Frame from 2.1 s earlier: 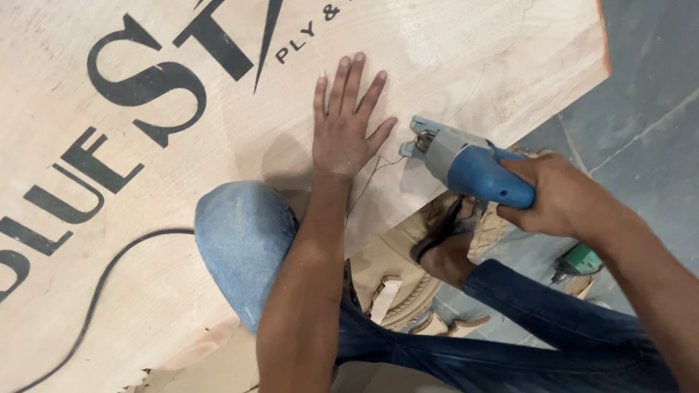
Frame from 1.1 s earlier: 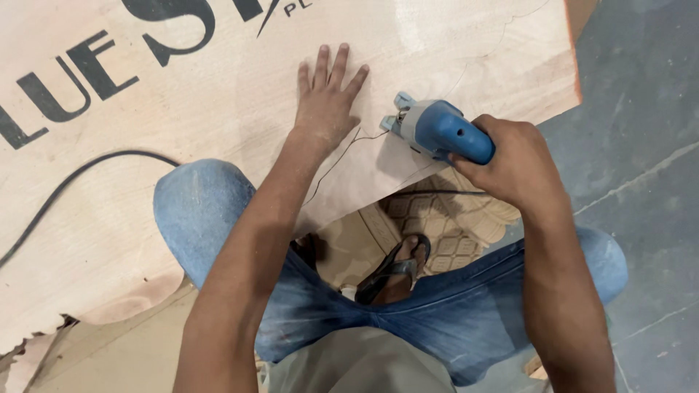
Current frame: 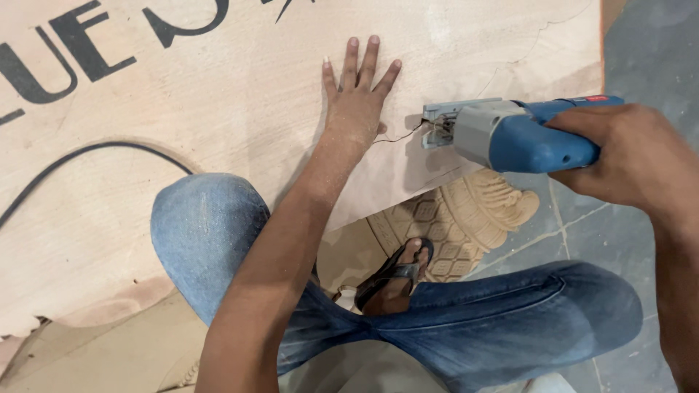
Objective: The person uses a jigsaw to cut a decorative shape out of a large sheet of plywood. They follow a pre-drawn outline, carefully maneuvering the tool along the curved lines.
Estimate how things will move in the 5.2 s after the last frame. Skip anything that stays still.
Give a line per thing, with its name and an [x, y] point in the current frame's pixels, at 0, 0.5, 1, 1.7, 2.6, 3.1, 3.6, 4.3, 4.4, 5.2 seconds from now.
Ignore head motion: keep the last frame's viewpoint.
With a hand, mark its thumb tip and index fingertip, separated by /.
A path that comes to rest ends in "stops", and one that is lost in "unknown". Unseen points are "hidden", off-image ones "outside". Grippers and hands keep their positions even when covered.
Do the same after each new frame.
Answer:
blue and grey jigsaw: [511, 133] [490, 119] [488, 120] [483, 124] [480, 130] [478, 135] [476, 137] [473, 141] [473, 142] [478, 134]
left hand: [379, 130]/[399, 60] [402, 154]/[409, 84] [424, 153]/[411, 104] [417, 159]/[408, 110] [413, 157]/[407, 110] [411, 159]/[407, 109] [407, 158]/[408, 108] [405, 155]/[409, 107] [405, 155]/[410, 106] [411, 162]/[412, 108]
right hand: [556, 167]/[552, 130] [540, 140]/[524, 112] [540, 143]/[525, 107] [519, 151]/[515, 124] [515, 154]/[510, 129] [515, 163]/[510, 133] [510, 165]/[507, 136] [497, 172]/[504, 145] [496, 172]/[504, 145] [515, 164]/[513, 132]

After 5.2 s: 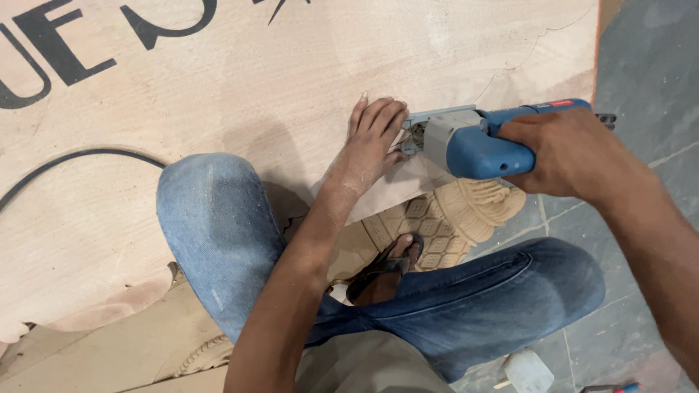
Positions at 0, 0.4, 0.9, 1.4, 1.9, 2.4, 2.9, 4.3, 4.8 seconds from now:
blue and grey jigsaw: [473, 142] [473, 139] [472, 139] [471, 139] [470, 139] [472, 136] [469, 131] [471, 124] [468, 124]
left hand: [405, 164]/[407, 110] [407, 162]/[403, 111] [405, 162]/[399, 110] [406, 159]/[401, 107] [407, 162]/[399, 109] [411, 161]/[399, 108] [411, 167]/[395, 116] [422, 169]/[394, 119] [417, 170]/[392, 121]
right hand: [508, 173]/[507, 142] [515, 163]/[506, 140] [509, 166]/[505, 145] [510, 164]/[505, 143] [510, 165]/[503, 142] [512, 158]/[506, 136] [517, 151]/[497, 119] [514, 140]/[491, 112] [517, 143]/[487, 113]

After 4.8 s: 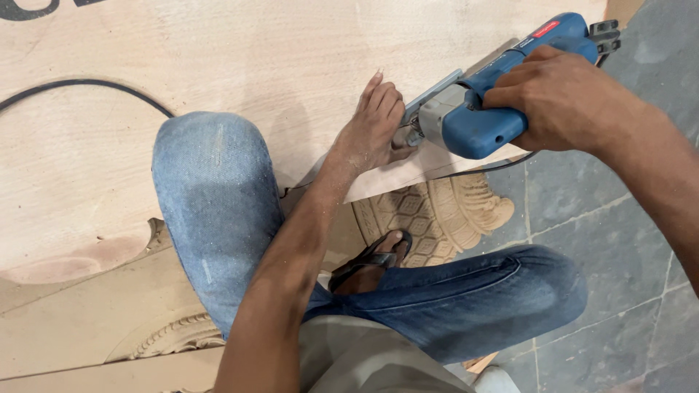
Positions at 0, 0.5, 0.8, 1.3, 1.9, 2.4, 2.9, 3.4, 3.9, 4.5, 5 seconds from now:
blue and grey jigsaw: [474, 112] [473, 115] [469, 119] [469, 128] [465, 135] [462, 141] [455, 145] [448, 153] stops
left hand: [417, 159]/[399, 107] [416, 161]/[400, 104] [412, 158]/[398, 106] [403, 158]/[396, 105] [391, 155]/[398, 107] [394, 153]/[401, 105] [389, 150]/[400, 102] [372, 134]/[403, 101] [371, 137]/[404, 100] [364, 135]/[406, 100] [382, 154]/[407, 95]
right hand: [519, 135]/[494, 103] [513, 137]/[498, 110] [510, 141]/[495, 112] [505, 151]/[496, 127] [499, 163]/[492, 134] [490, 170]/[492, 146] [478, 176]/[482, 144] [472, 189]/[478, 161] [461, 191]/[473, 166] [460, 190]/[473, 169] [467, 181]/[474, 160]

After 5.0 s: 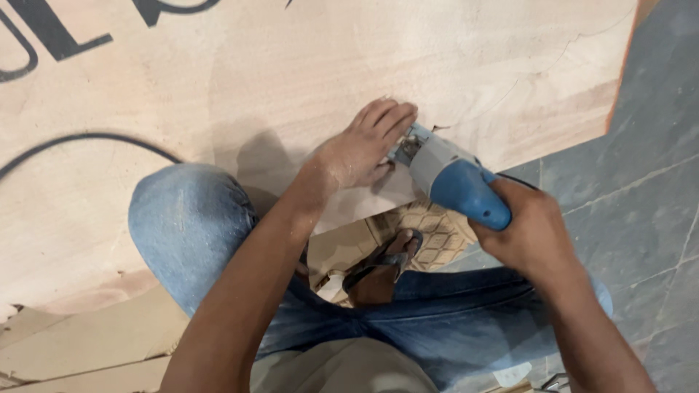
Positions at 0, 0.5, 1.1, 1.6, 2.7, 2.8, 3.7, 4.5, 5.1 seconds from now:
blue and grey jigsaw: [451, 178] [456, 176] [467, 168] stops
left hand: [388, 170]/[412, 110] [395, 169]/[382, 86] [395, 175]/[406, 114] stops
right hand: [475, 213]/[483, 190] [486, 217]/[492, 192] [510, 201]/[507, 176] [503, 194]/[499, 168] [495, 196]/[495, 165] [497, 193]/[496, 165] [499, 199]/[492, 165] stops

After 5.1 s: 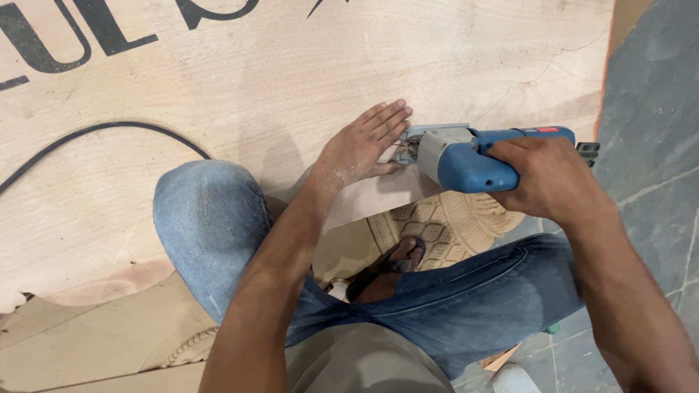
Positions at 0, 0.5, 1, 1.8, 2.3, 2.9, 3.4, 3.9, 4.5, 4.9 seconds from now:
blue and grey jigsaw: [463, 158] [463, 159] [458, 163] [446, 172] [442, 175] [442, 178] [440, 178] [438, 175] [434, 178] [432, 177]
left hand: [400, 172]/[407, 120] [397, 178]/[405, 123] [390, 172]/[404, 123] [388, 170]/[410, 121] [389, 166]/[411, 121] [388, 166]/[415, 123] [390, 164]/[406, 102] [390, 157]/[375, 89] stops
right hand: [494, 188]/[492, 157] [499, 187]/[491, 157] [486, 191]/[487, 168] [466, 202]/[474, 179] [456, 208]/[465, 186] [454, 211]/[465, 196] [452, 211]/[461, 197] [446, 207]/[455, 194] [441, 212]/[450, 210] [438, 210]/[447, 211]

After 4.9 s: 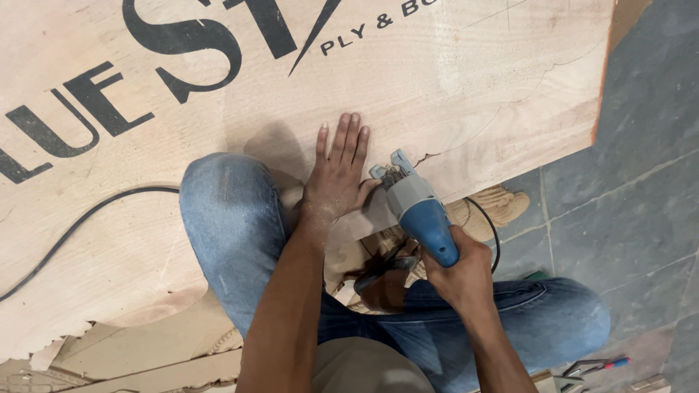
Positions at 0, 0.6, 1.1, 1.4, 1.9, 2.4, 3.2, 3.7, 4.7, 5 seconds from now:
left hand: [379, 180]/[363, 126] [379, 179]/[364, 126] [377, 177]/[364, 126] [378, 175]/[364, 126] [368, 171]/[363, 125] [363, 160]/[365, 121] [341, 166]/[353, 116] [355, 194]/[335, 114] [351, 188]/[332, 108] [354, 186]/[334, 109]
right hand: [425, 245]/[434, 243] [422, 243]/[434, 243] [423, 243]/[434, 242] [420, 243]/[430, 240] [433, 244]/[443, 234] [450, 241]/[454, 213] [446, 231]/[450, 212] [441, 233]/[443, 211] [435, 235]/[441, 216] [437, 237]/[441, 219]

